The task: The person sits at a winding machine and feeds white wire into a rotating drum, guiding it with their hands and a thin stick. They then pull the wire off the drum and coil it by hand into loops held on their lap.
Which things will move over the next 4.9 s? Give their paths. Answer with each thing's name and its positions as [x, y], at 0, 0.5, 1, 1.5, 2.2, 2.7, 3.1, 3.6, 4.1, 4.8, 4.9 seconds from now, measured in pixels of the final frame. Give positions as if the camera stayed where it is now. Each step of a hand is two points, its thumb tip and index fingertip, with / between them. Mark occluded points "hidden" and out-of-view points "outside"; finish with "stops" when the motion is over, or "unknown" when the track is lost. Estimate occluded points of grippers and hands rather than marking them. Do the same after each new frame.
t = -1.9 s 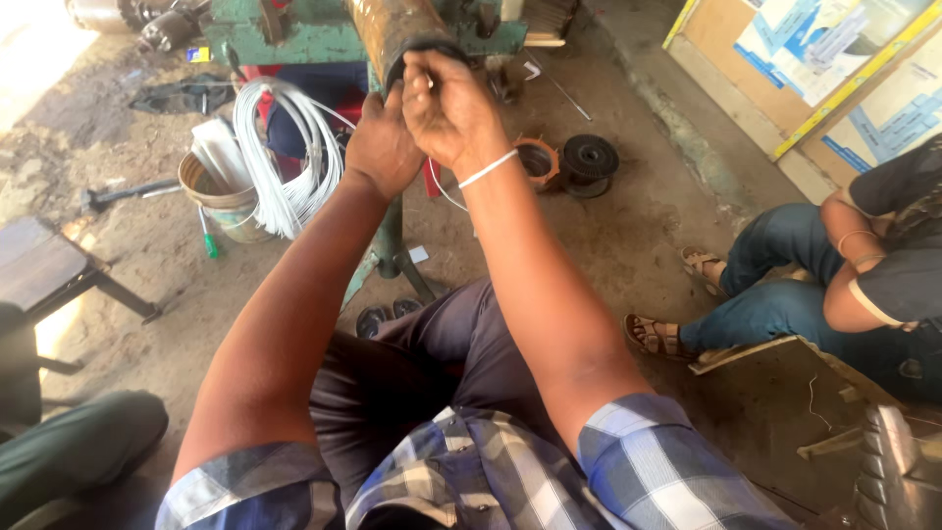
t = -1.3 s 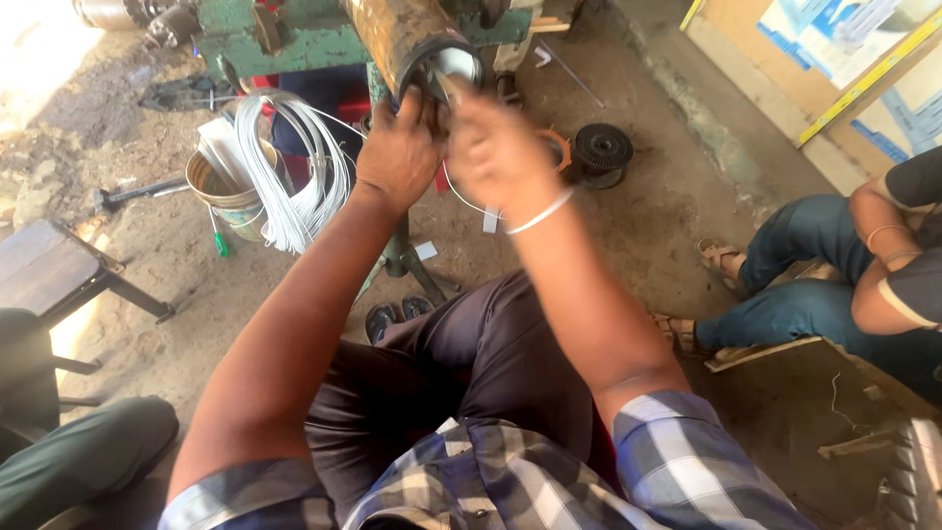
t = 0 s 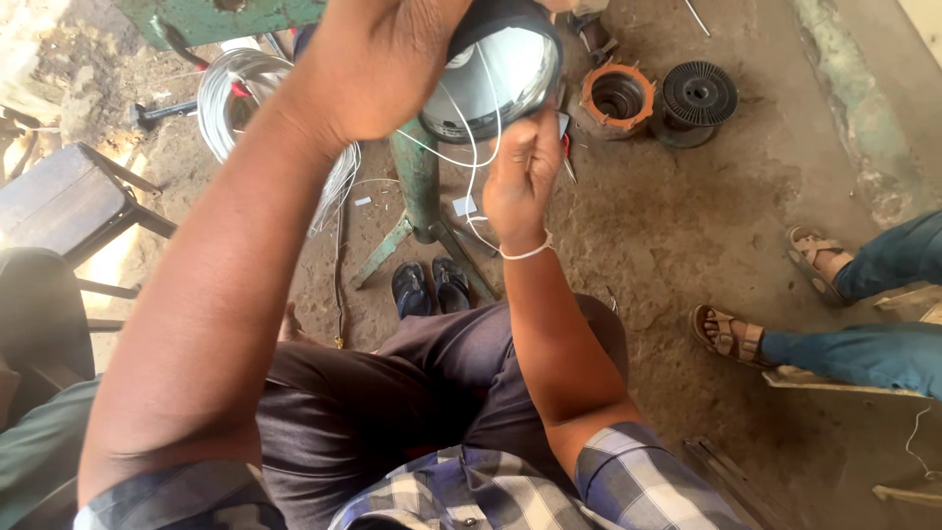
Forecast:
rusty metal cylinder (motor stator drum): [486, 37] [439, 82] [408, 58] [368, 47] [368, 47] [373, 44] [405, 33] [379, 32] [398, 4] [408, 20] [424, 31]
thin wooden stick: hidden [529, 66] [525, 55] [547, 49] [564, 171] [594, 55] outside [522, 59] [540, 61] [535, 5] [576, 19]
right hand: [526, 126]/[523, 77] [476, 142]/[512, 65] [475, 112]/[503, 37] [490, 117]/[509, 32] [510, 204]/[525, 141] outside outside [506, 5]/outside [517, 0]/outside outside outside

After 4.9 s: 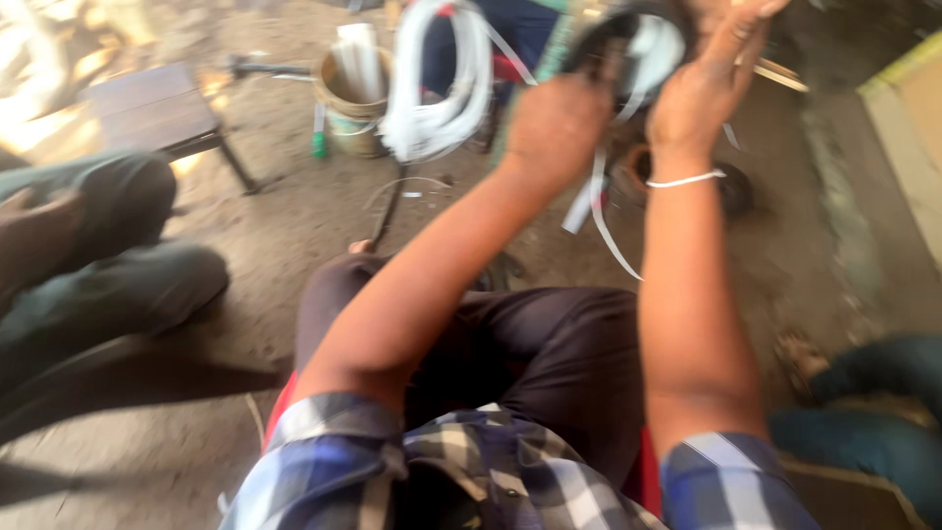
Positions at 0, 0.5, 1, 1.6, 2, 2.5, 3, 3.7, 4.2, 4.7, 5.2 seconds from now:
rusty metal cylinder (motor stator drum): [636, 29] [610, 39] [621, 11] [620, 2] outside outside outside outside outside outside outside
thin wooden stick: [743, 52] [769, 92] [668, 177] [655, 185] [652, 187] [653, 186] [653, 186] [650, 186] [650, 187] [652, 188] [663, 186]
left hand: [582, 105]/[608, 35] [576, 95]/[606, 31] [580, 99]/[609, 35] [574, 100]/[605, 38] [569, 112]/[602, 40] [567, 101]/[599, 38] [577, 90]/[604, 33] stops
right hand: [759, 17]/outside [797, 101]/[777, 45] [687, 183]/[675, 167] [675, 185]/[657, 172] [672, 185]/[654, 174] [673, 187]/[655, 175] [671, 188]/[653, 176] [670, 186]/[651, 175] [668, 186]/[650, 177] [672, 187]/[654, 175] [681, 188]/[665, 176]

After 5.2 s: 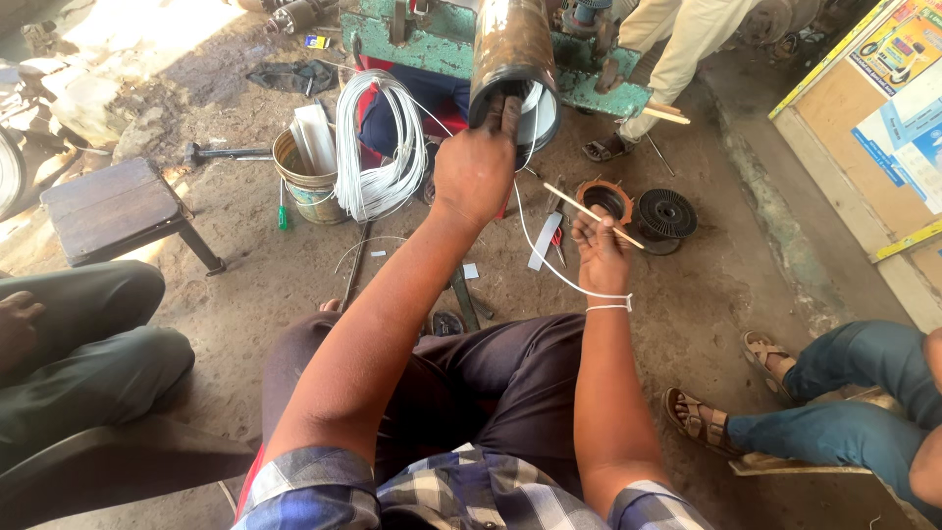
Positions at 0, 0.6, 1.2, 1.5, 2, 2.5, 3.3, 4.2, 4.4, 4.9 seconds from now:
rusty metal cylinder (motor stator drum): [514, 56] [515, 61] [512, 43] [524, 35] [506, 87] [505, 42] [510, 42] [530, 51] [558, 74] [557, 76]
thin wooden stick: [593, 215] [713, 211] [638, 285] [637, 285] [649, 283] [661, 191] [525, 160] [541, 156] [546, 152] [530, 175]
left hand: [495, 141]/[505, 100] [507, 157]/[505, 141] [521, 123]/[526, 71] [532, 115]/[534, 80] [517, 133]/[529, 83] [462, 145]/[443, 77] [484, 151]/[476, 85] [501, 130]/[489, 75] [549, 29]/[563, 25] [587, 29]/[575, 78]
right hand: [608, 215]/[594, 206] [727, 234]/[719, 216] [649, 272]/[637, 266] [646, 270]/[635, 264] [658, 272]/[648, 268] [675, 211]/[659, 211] [511, 139]/[513, 107] [523, 133]/[525, 106] [520, 123]/[524, 96] [532, 163]/[541, 118]

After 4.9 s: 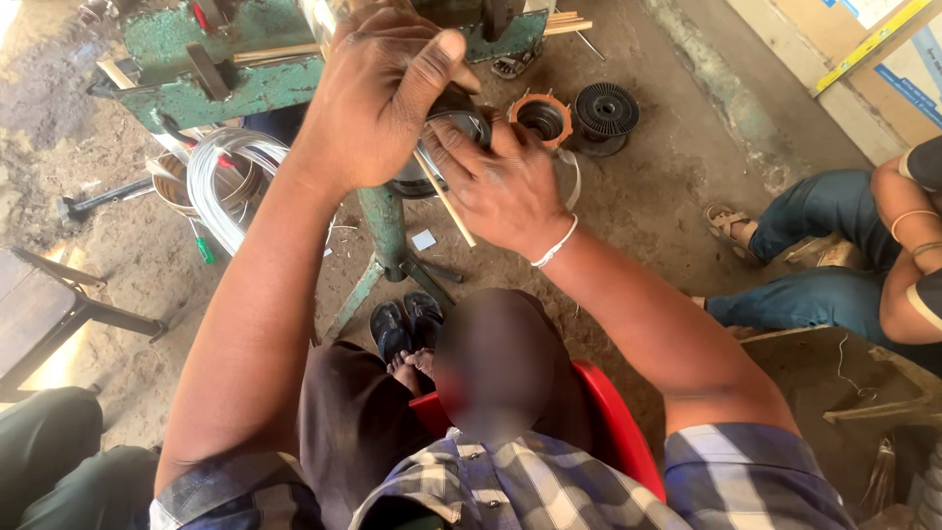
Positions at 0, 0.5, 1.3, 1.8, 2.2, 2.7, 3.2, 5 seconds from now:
rusty metal cylinder (motor stator drum): [434, 81] [437, 96] [446, 93] [444, 95] [445, 93] [445, 90] [430, 86] [413, 93]
thin wooden stick: [445, 199] [439, 207] [422, 138] [427, 155] hidden hidden hidden hidden
left hand: [448, 42]/[457, 87] [443, 37]/[457, 93] [439, 30]/[463, 76] [433, 36]/[462, 76] [422, 39]/[457, 84] [419, 40]/[449, 82] [422, 40]/[458, 70] [387, 91]/[429, 85]
right hand: [443, 181]/[434, 128] [425, 228]/[429, 162] [416, 186]/[417, 138] [459, 218]/[455, 165] [433, 198]/[433, 146] [438, 192]/[440, 161] [415, 154]/[419, 154] [499, 327]/[493, 311]

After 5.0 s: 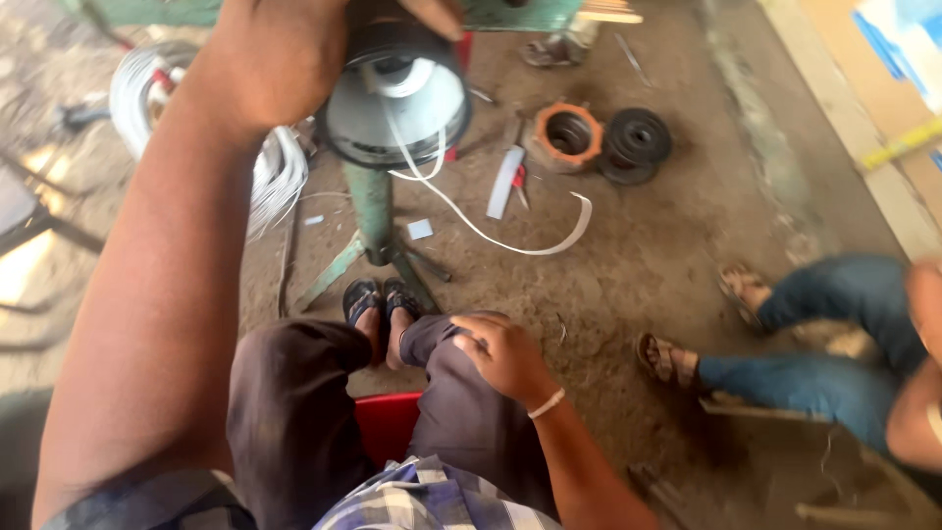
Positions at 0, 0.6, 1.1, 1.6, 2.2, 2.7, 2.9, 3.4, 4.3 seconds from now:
rusty metal cylinder (motor stator drum): [390, 37] [369, 36] [369, 36] [369, 36] [369, 36] [369, 36] [369, 36] [369, 36] [412, 52]
thin wooden stick: hidden hidden hidden [597, 10] [698, 0] [514, 302] [464, 325] [413, 402] [510, 378]
left hand: [352, 23]/[411, 31] outside outside [367, 387]/[369, 373] [369, 382]/[374, 368] [419, 299]/[431, 281] [389, 300]/[402, 283] [277, 283]/[232, 191] [393, 124]/[351, 2]
right hand: [461, 341]/[459, 321] [463, 333]/[464, 313] [633, 206]/[622, 218] [594, 8]/[591, 2] [827, 53]/[832, 51] [648, 351]/[648, 344] [630, 348]/[631, 338] [399, 359]/[371, 299] [413, 147]/[402, 89]

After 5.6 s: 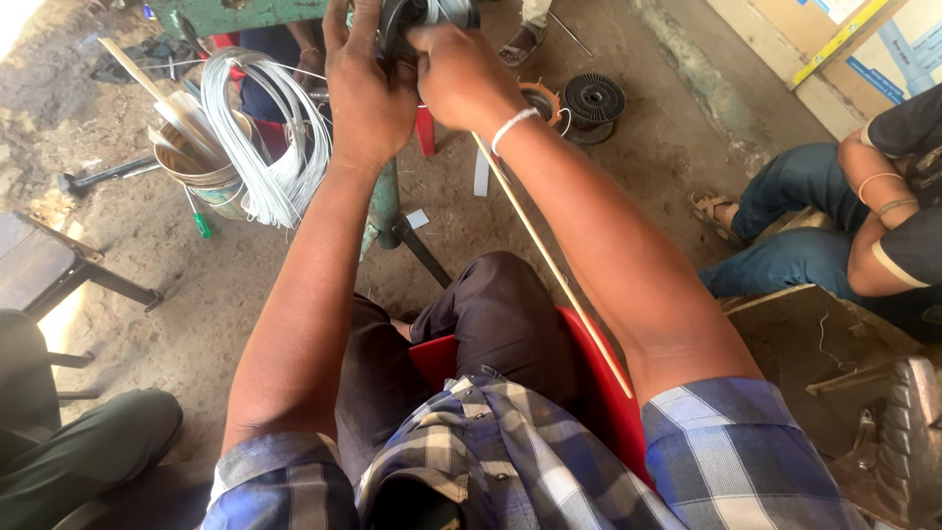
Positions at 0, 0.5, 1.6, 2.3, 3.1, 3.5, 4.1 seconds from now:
rusty metal cylinder (motor stator drum): [424, 15] [411, 1] [405, 2] outside outside outside outside
thin wooden stick: [533, 228] [564, 235] [530, 234] [511, 241] [502, 237] [498, 228] [497, 223]
left hand: [401, 61]/outside [383, 71]/outside [381, 73]/outside [395, 71]/outside [395, 70]/outside [377, 72]/outside [363, 82]/outside
right hand: [428, 55]/[406, 42] [410, 69]/[411, 63] [422, 79]/[399, 30] [421, 84]/[400, 39] [421, 71]/[401, 39] [412, 59]/[395, 35] [410, 74]/[390, 38]

